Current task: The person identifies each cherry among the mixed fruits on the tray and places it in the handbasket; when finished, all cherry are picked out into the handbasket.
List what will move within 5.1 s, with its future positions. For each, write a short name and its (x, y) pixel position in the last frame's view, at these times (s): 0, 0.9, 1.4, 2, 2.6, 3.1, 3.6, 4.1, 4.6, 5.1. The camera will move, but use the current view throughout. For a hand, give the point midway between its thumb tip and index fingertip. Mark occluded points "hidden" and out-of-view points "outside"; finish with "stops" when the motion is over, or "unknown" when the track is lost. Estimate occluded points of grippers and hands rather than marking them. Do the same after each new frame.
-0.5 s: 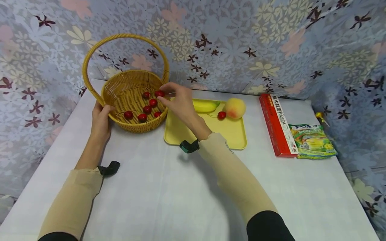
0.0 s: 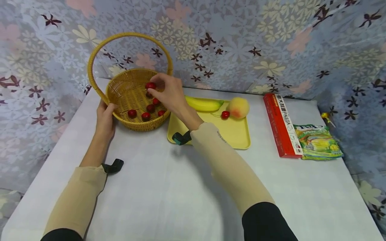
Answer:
red cherry: (150, 86) (120, 99) stops
red cherry: (225, 114) (225, 114) (225, 114) (225, 114) (225, 116) (223, 119) (219, 122) stops
right hand: (155, 87) (175, 90) (206, 92) (228, 106) (225, 115) (225, 119) (221, 121) stops

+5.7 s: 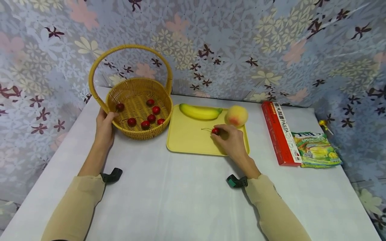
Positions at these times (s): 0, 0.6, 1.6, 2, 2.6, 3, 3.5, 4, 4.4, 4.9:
red cherry: (215, 131) (215, 131) (188, 109) (169, 104) (149, 103) (128, 113) stops
right hand: (218, 131) (218, 130) (192, 109) (173, 104) (156, 101) (181, 102) (210, 111) (239, 114) (252, 120) (251, 127)

